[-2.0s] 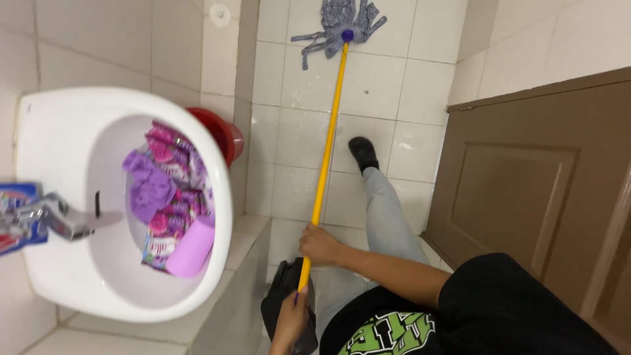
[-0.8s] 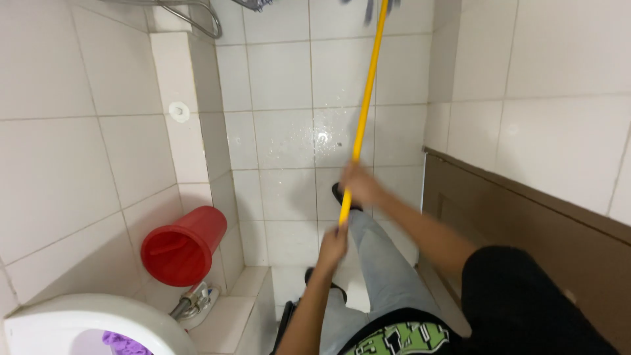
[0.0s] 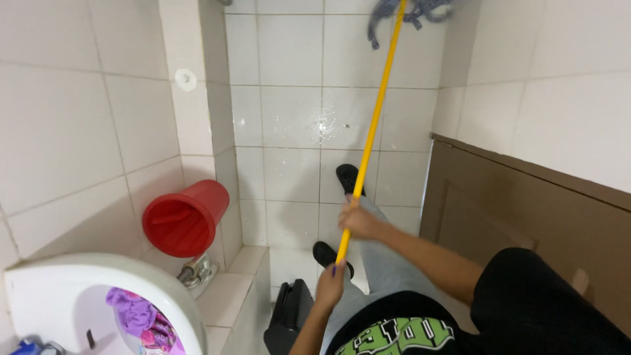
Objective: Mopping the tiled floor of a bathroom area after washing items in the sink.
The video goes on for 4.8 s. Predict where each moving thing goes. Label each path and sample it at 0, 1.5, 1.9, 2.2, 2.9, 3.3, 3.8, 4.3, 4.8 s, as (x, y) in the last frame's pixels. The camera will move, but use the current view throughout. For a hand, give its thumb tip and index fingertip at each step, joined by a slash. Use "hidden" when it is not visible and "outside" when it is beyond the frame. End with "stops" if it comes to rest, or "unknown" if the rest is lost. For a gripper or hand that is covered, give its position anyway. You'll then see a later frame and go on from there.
yellow-handled string mop: (378, 110) (269, 228) (234, 270) (212, 230) (212, 319) outside outside outside outside
left hand: (343, 261)/(341, 276) outside outside (245, 329)/(260, 334) outside outside outside outside outside
right hand: (348, 229)/(348, 231) (284, 343)/(281, 342) outside (253, 284)/(247, 283) outside outside outside outside outside

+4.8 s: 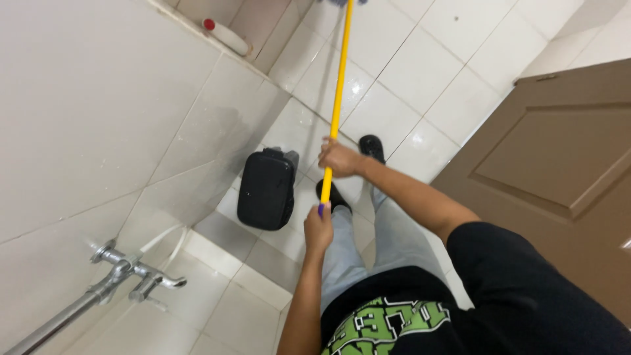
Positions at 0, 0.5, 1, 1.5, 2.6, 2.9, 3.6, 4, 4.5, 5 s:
yellow-handled string mop: (341, 79) (299, 162) (296, 107) (298, 135) (383, 58) (371, 122) (477, 26) (394, 133) (542, 31) (592, 30)
left hand: (326, 205)/(323, 215) (306, 331)/(307, 336) (291, 282)/(293, 293) (307, 324)/(304, 325) (339, 201)/(334, 214) (313, 287)/(306, 295) (391, 148)/(380, 160) (297, 253)/(291, 263) (471, 129)/(456, 140) (506, 124)/(500, 122)
right hand: (328, 174)/(328, 172) (301, 306)/(299, 301) (292, 153)/(291, 153) (293, 193)/(295, 190) (346, 132)/(352, 127) (325, 217)/(333, 218) (405, 106)/(410, 105) (333, 209)/(334, 209) (477, 84)/(484, 82) (523, 116)/(512, 120)

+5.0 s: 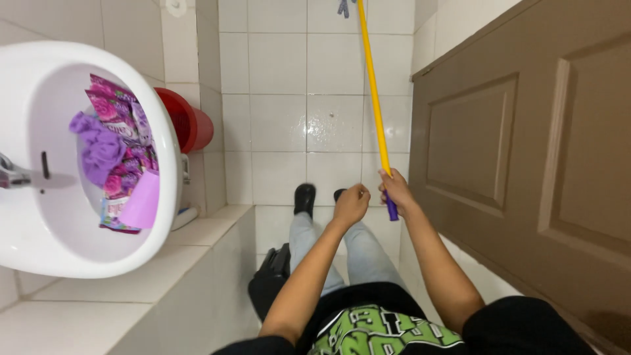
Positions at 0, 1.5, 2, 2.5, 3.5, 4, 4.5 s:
yellow-handled string mop: (373, 79) (383, 157) (394, 75) (387, 173) (362, 256) outside (424, 294)
left hand: (371, 190)/(369, 187) (386, 236)/(385, 233) (387, 132)/(393, 118) (384, 245)/(385, 241) (359, 323)/(365, 315) outside outside
right hand: (382, 168)/(380, 172) (382, 337)/(395, 318) (389, 156)/(399, 146) (406, 351)/(414, 333) outside unknown

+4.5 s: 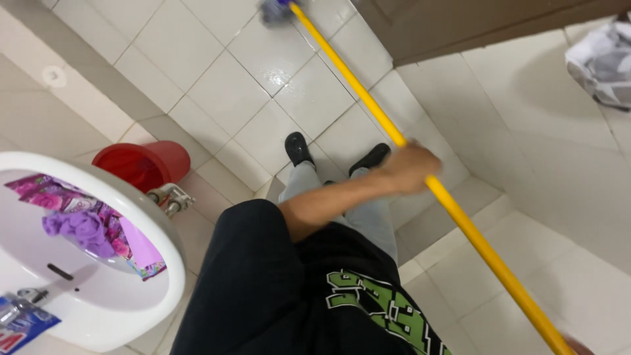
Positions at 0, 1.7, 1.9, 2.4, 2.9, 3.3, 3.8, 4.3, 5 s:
yellow-handled string mop: (380, 115) (413, 112) (313, 58) (235, 37) outside outside outside outside (259, 7)
left hand: (419, 179)/(422, 176) (447, 165)/(452, 155) (347, 88)/(348, 63) (318, 105)/(314, 96) (250, 25)/(247, 4) (258, 12)/outside outside outside (333, 86)/(331, 81)

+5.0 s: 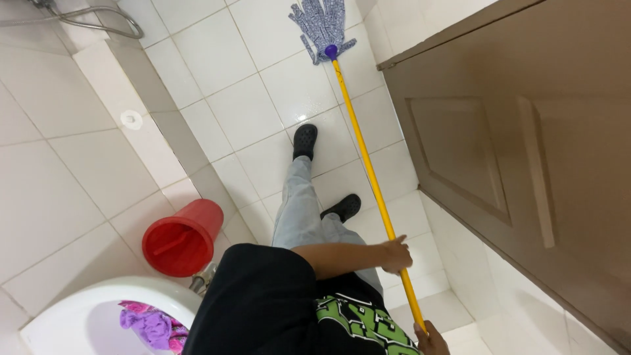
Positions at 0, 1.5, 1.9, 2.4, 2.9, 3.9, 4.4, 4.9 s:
yellow-handled string mop: (366, 158) (384, 185) (360, 65) outside (385, 170) outside (383, 106) (396, 185)
left hand: (396, 276)/(396, 267) (397, 305)/(397, 297) (367, 144)/(382, 125) (338, 148)/(337, 115) (398, 252)/(422, 241) (355, 128)/(345, 110) (393, 186)/(416, 161) (396, 251)/(412, 244)
right hand: (416, 324)/(416, 328) (411, 354)/outside (385, 169)/(387, 182) (361, 72)/(362, 88) (422, 346)/outside (381, 2)/(382, 26) (421, 252)/(422, 260) (426, 338)/(427, 348)

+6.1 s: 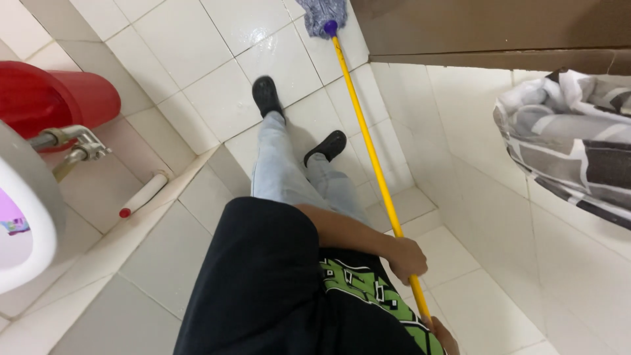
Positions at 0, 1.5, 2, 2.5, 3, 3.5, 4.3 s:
yellow-handled string mop: (366, 133) (375, 134) outside (273, 3) outside outside outside
left hand: (402, 282)/(403, 272) (405, 232)/(407, 225) (331, 62)/(339, 45) (341, 107)/(348, 103) (274, 17)/outside (247, 21)/(232, 13) (171, 10)/(182, 12)

